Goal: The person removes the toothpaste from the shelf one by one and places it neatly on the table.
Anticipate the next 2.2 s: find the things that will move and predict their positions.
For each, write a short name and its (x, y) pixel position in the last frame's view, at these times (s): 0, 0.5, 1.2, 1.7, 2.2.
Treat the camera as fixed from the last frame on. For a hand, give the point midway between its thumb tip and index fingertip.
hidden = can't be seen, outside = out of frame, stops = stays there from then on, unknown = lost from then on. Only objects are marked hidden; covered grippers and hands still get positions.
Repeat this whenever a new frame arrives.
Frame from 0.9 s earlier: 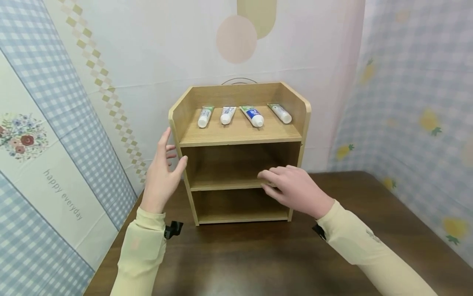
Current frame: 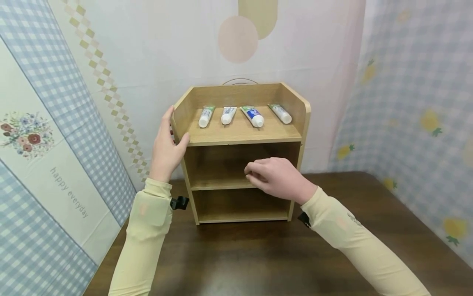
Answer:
left hand: (182, 120) (189, 123) stops
right hand: (250, 177) (240, 159) (224, 133) (214, 125) (204, 122)

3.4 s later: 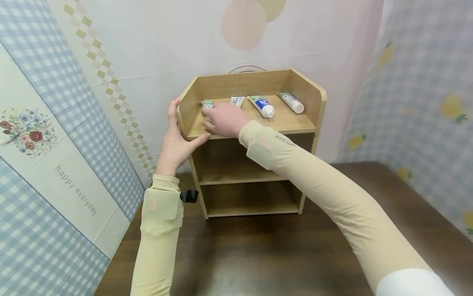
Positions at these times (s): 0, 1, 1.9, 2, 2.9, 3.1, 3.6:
white toothpaste tube with green end: (208, 107) (210, 119) (221, 123) (221, 125) (261, 139) (279, 146) (330, 167)
right hand: (208, 122) (217, 128) (230, 127) (231, 128) (272, 145) (294, 156) (347, 181)

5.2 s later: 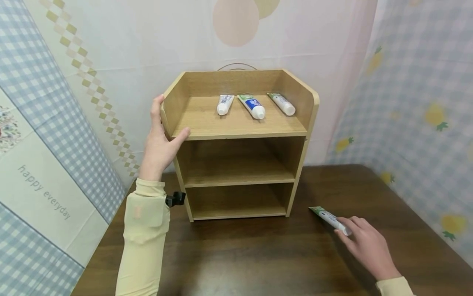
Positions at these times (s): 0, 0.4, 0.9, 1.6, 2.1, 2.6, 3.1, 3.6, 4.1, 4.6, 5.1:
white toothpaste tube with green end: (331, 220) (319, 216) (311, 213) (307, 204) (304, 203) (303, 203) (308, 209) stops
right hand: (336, 225) (326, 224) (319, 225) (314, 218) (311, 216) (310, 213) (313, 212) (300, 205) (285, 176) (272, 151) (253, 125)

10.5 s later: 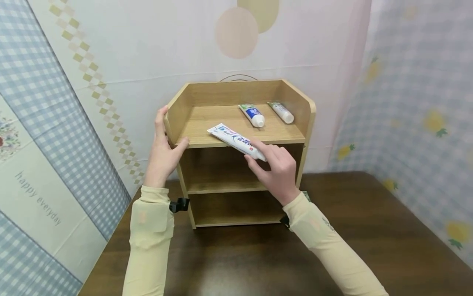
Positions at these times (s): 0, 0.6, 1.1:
white toothpaste tube with blue lettering: (238, 141) (260, 153) (294, 168)
right hand: (250, 149) (276, 166) (315, 181)

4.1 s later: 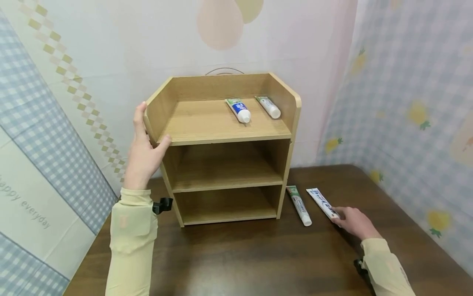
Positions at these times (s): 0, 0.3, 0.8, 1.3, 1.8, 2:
white toothpaste tube with blue lettering: (324, 206) (322, 209) (311, 215) (311, 215) (311, 215) hidden
right hand: (333, 215) (332, 215) (325, 210) (305, 184) (264, 140) (253, 121)

